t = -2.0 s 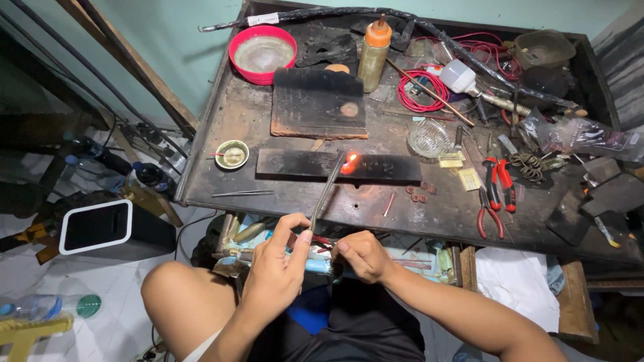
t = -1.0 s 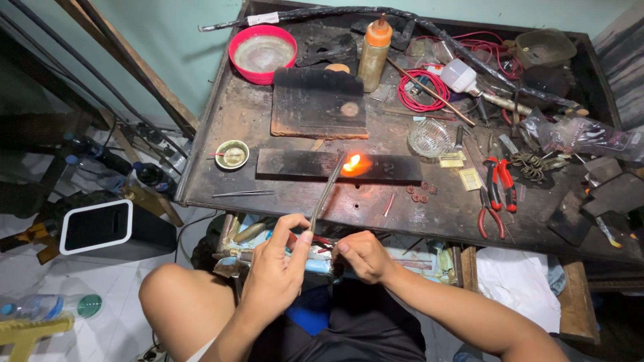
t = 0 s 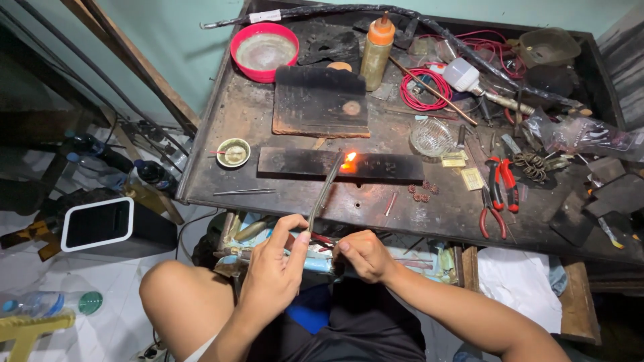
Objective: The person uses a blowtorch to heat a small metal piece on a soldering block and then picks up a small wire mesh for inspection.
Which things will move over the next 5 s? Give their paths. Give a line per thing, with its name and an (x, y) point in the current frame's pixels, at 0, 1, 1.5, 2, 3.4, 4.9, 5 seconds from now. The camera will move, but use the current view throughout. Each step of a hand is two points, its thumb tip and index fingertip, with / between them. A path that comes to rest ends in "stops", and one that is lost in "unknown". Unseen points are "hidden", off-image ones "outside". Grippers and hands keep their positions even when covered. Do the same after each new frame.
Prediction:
right hand: (342, 243)/(336, 259) (343, 243)/(335, 258) (342, 243)/(336, 258) (343, 243)/(335, 258) (342, 239)/(332, 239) stops

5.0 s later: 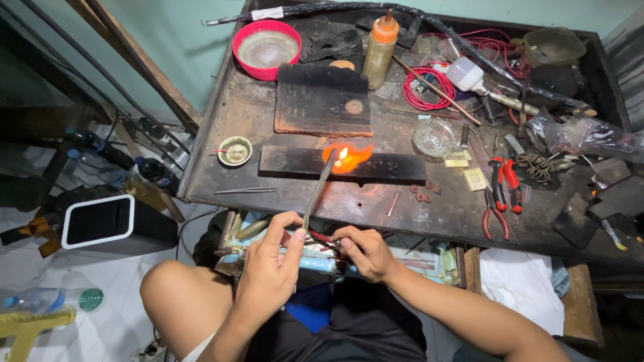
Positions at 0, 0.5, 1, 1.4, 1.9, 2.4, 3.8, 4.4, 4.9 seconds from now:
metal blowtorch with long nozzle: (313, 203) (313, 203) (310, 204) (311, 205) (309, 203) (313, 203) (177, 139) hidden hidden
left hand: (300, 233)/(304, 225) (300, 232)/(304, 225) (296, 235)/(301, 229) (298, 236)/(301, 230) (296, 233)/(298, 224) (300, 230)/(303, 224) (185, 129)/(193, 126) (148, 145)/(145, 144) (240, 194)/(244, 189)

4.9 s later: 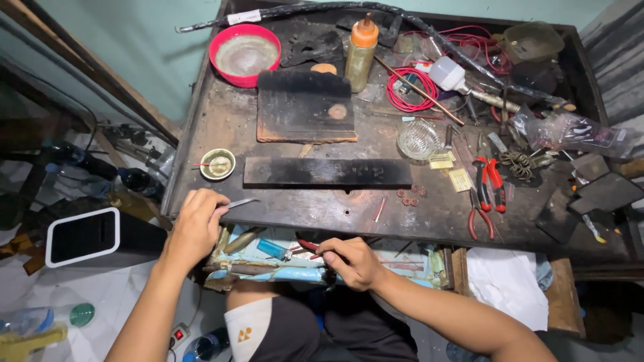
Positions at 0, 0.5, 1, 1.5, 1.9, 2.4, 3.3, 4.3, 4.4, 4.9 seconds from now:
metal tweezers: (231, 205) (282, 188) (348, 166) (244, 180) (239, 197) (241, 195) (248, 199) (291, 193) (290, 195) (293, 189)
small round mesh-patterned glass dish: (419, 141) (419, 141) (419, 141) (419, 141) (419, 140) (424, 141) (340, 209) stops
left hand: (224, 208)/(228, 203) (330, 202)/(324, 211) (344, 172)/(339, 178) (245, 186)/(248, 181) (237, 204)/(237, 199) (238, 204)/(238, 198) (244, 204)/(246, 200) (296, 192)/(296, 190) (299, 191)/(296, 189) (297, 184)/(299, 180)
right hand: (328, 252)/(317, 253) (325, 255)/(316, 254) (326, 256)/(319, 253) (399, 171)/(405, 156) (419, 171)/(427, 117) (418, 165)/(443, 114) (333, 234)/(362, 185) (330, 229)/(357, 203) stops

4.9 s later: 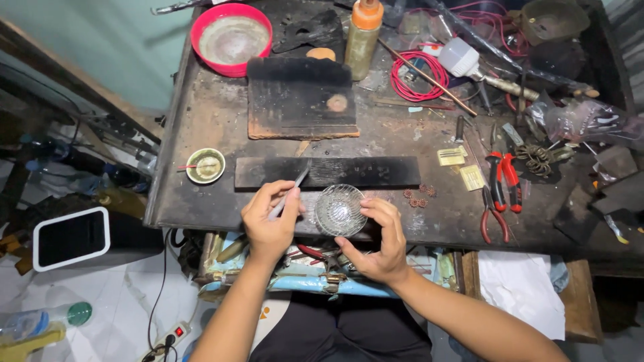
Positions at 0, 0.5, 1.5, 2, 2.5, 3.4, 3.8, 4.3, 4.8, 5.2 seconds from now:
metal tweezers: (289, 195) (285, 191) (288, 188) (287, 188) (302, 202) (306, 202) (296, 193) (294, 191) (291, 191) (297, 201)
left hand: (293, 190)/(295, 185) (291, 186)/(296, 185) (297, 182)/(297, 183) (294, 184)/(297, 185) (314, 201)/(314, 200) (311, 201)/(312, 199) (304, 187)/(303, 187) (299, 188)/(299, 188) (298, 187)/(298, 188) (306, 197)/(308, 197)

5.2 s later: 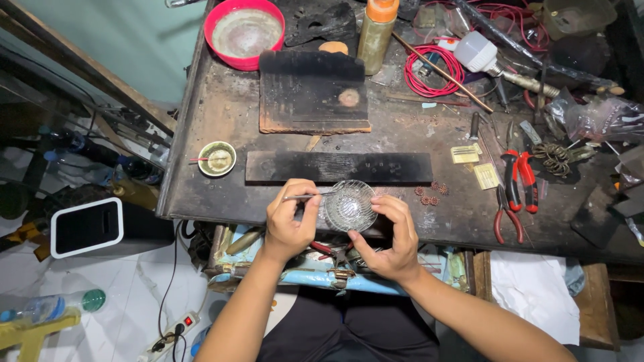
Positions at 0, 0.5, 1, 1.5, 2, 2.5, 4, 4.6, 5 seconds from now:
left hand: (316, 192)/(317, 192) (310, 184)/(311, 184) (310, 183)/(311, 183) (321, 195)/(321, 193) (311, 180)/(314, 181) (312, 181)/(314, 179) (321, 194)/(322, 193) (315, 185)/(317, 183) (311, 183)/(315, 184)

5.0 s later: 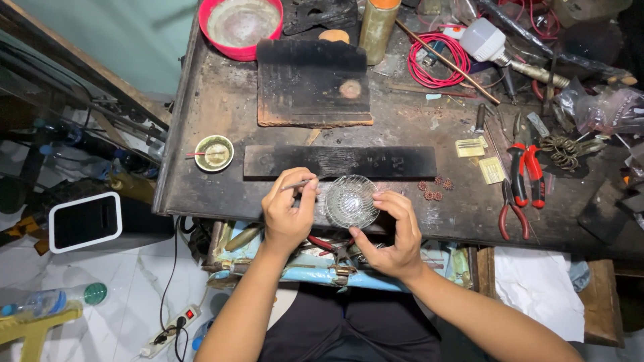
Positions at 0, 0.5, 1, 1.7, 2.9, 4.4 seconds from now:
right hand: (350, 226)/(375, 205) (366, 221)/(384, 200) (395, 217)/(384, 214) (389, 220)/(383, 213) (385, 220)/(383, 213) (382, 222)/(382, 213)

